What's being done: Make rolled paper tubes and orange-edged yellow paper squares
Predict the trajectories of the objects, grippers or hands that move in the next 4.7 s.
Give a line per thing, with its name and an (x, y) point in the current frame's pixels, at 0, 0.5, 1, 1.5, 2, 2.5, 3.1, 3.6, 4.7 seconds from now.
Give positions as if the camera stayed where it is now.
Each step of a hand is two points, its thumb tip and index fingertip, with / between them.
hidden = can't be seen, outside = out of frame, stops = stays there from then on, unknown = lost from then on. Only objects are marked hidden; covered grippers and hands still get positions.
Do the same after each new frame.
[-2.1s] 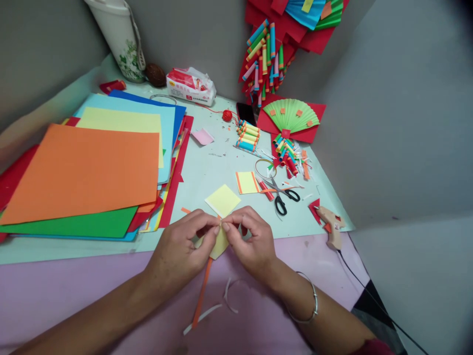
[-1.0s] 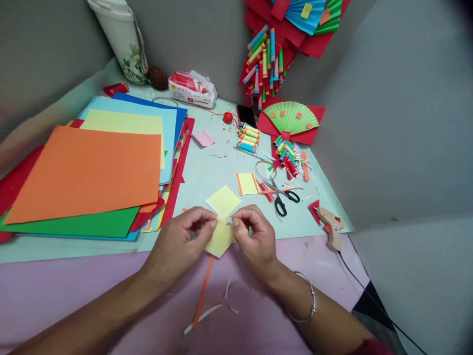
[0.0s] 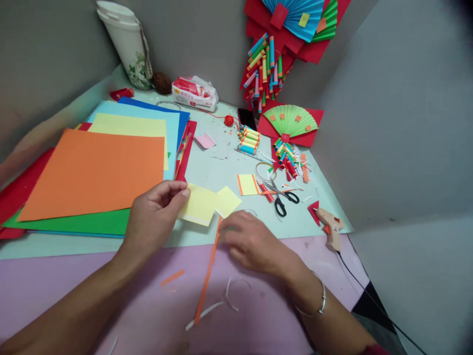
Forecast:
yellow paper square: (198, 205) (201, 205) (206, 216) (210, 221) (209, 217) (215, 216) (218, 217) (219, 217) (217, 221)
long orange paper strip: (209, 271) (201, 274) (222, 223) (223, 220) (222, 221) (220, 222) (221, 218) (222, 217) (223, 214)
left hand: (191, 191)/(189, 191) (194, 194)/(192, 194) (203, 202)/(204, 201) (207, 207)/(209, 207) (204, 205)/(205, 204) (210, 210)/(209, 206) (215, 216)/(215, 205) (215, 211)/(215, 207) (214, 209)/(213, 209)
right hand: (230, 243)/(218, 247) (208, 269)/(200, 278) (232, 228)/(225, 229) (231, 224)/(227, 226) (228, 226)/(226, 226) (227, 228)/(225, 230) (228, 224)/(227, 227) (229, 224)/(227, 226) (230, 221)/(233, 226)

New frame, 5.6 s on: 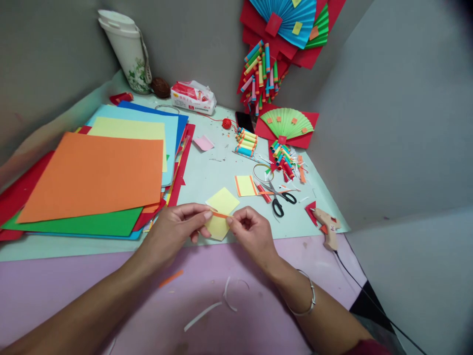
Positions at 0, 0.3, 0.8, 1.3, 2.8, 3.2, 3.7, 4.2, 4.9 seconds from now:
yellow paper square: (217, 226) (216, 226) (214, 228) (214, 230) (212, 232) (212, 230) (206, 246) (204, 248) (198, 238)
long orange paper strip: (223, 216) (224, 216) (223, 219) (223, 219) (225, 218) (226, 219) (221, 227) (225, 224) (225, 217)
left hand: (215, 212)/(215, 213) (215, 213)/(214, 216) (215, 215)/(210, 221) (214, 216)/(209, 221) (212, 212)/(211, 218) (216, 216)/(213, 217) (219, 231)/(217, 234) (219, 227)/(215, 233) (216, 216)/(208, 227)
right hand: (230, 220)/(235, 228) (230, 220)/(236, 227) (229, 224)/(233, 230) (227, 223)/(235, 229) (234, 220)/(231, 225) (234, 222)/(230, 226) (226, 227)/(222, 232) (235, 214)/(231, 217) (277, 205)/(279, 206)

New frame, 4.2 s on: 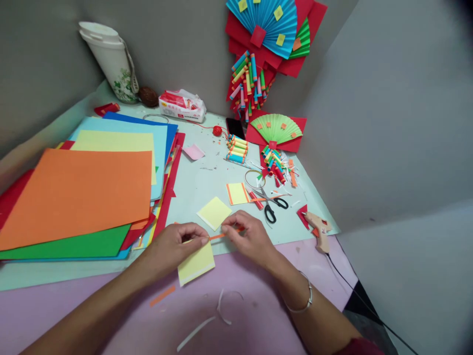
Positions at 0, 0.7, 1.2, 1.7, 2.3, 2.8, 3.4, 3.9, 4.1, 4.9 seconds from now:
yellow paper square: (196, 263) (190, 253) (189, 252) (193, 250) (184, 235) (184, 238) (186, 239) stops
long orange paper strip: (217, 237) (217, 224) (210, 224) (205, 230) (187, 205) (181, 207) (190, 211) stops
black-handled scissors: (267, 201) (266, 199) (270, 199) (230, 216) (218, 235) (214, 237) (213, 238) stops
left hand: (211, 240)/(208, 246) (207, 230)/(200, 240) (204, 228)/(200, 236) (206, 229)/(202, 234) (186, 212)/(185, 218) (186, 213)/(184, 220) (189, 215)/(187, 224) stops
right hand: (227, 226)/(223, 228) (269, 212)/(272, 213) (274, 207)/(274, 211) (243, 232)/(235, 230) (227, 250)/(217, 233) (222, 251)/(212, 237) (219, 249)/(211, 238) (217, 257)/(207, 240) stops

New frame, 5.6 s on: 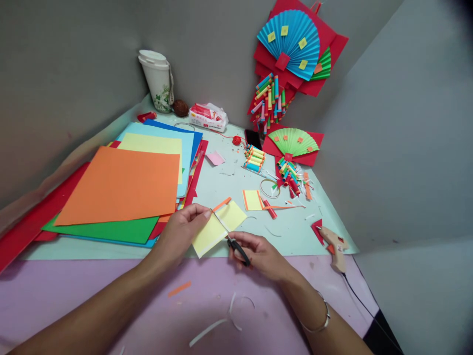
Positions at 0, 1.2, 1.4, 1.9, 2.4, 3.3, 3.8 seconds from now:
yellow paper square: (208, 235) (228, 229) (234, 237) (238, 236) (234, 258) stops
black-handled scissors: (229, 237) (245, 231) (247, 222) (245, 227) stops
left hand: (216, 212)/(211, 218) (221, 218)/(214, 222) (228, 227)/(220, 231) (230, 232)/(222, 235) (235, 242)/(232, 247) (231, 248)/(234, 256) (232, 250)/(234, 261)
right hand: (232, 252)/(224, 239) (259, 241)/(241, 228) (258, 239)/(242, 228) (250, 232)/(247, 229) (240, 245)/(238, 247) (241, 247)/(235, 250) (240, 247)/(235, 250)

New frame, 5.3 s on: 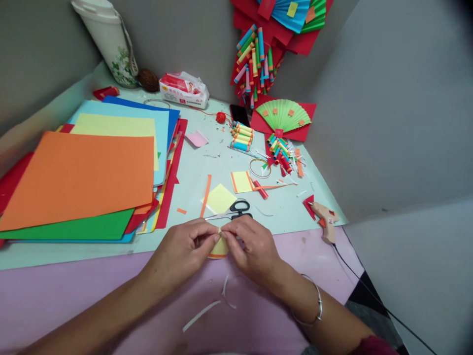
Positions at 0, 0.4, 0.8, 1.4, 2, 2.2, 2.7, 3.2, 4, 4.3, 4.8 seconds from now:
yellow paper square: (220, 246) (220, 245) (220, 246) (220, 247) (218, 240) (208, 229) (186, 197) (180, 196) (211, 229) (214, 233) (215, 234)
long orange paper strip: (206, 195) (206, 195) (206, 195) (206, 195) (206, 195) (206, 195) (206, 195) (212, 207) (221, 225) stops
white tape backing strip: hidden hidden hidden hidden (233, 227) (244, 215) (215, 257) stops
left hand: (218, 234)/(223, 240) (217, 236)/(223, 244) (217, 236)/(224, 243) (217, 237)/(223, 243) (213, 224)/(213, 231) (201, 214)/(201, 218) (175, 190)/(175, 193) (169, 187)/(171, 186) (208, 215)/(211, 214) (214, 219)/(218, 218) (214, 221)/(219, 217)
right hand: (228, 232)/(221, 236) (227, 234)/(221, 238) (227, 234)/(221, 239) (228, 234)/(221, 238) (243, 225)/(239, 228) (256, 218)/(255, 221) (234, 225)/(230, 230) (205, 199)/(203, 205) (230, 231)/(228, 236) stops

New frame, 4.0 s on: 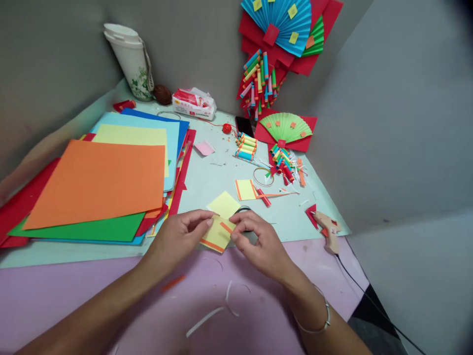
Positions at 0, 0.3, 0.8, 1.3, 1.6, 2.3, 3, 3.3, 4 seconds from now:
left hand: (215, 220)/(217, 219) (220, 224)/(224, 223) (220, 226)/(225, 223) (219, 227)/(225, 225) (217, 227)/(223, 229) (216, 226)/(221, 228) (216, 226)/(221, 228) (218, 225)/(222, 226) (219, 221)/(217, 226)
right hand: (235, 236)/(234, 241) (236, 237)/(234, 243) (237, 237)/(233, 243) (235, 237)/(233, 244) (234, 237)/(232, 243) (231, 233)/(233, 242) (231, 231)/(237, 241) (231, 230)/(239, 238) (227, 232)/(228, 229)

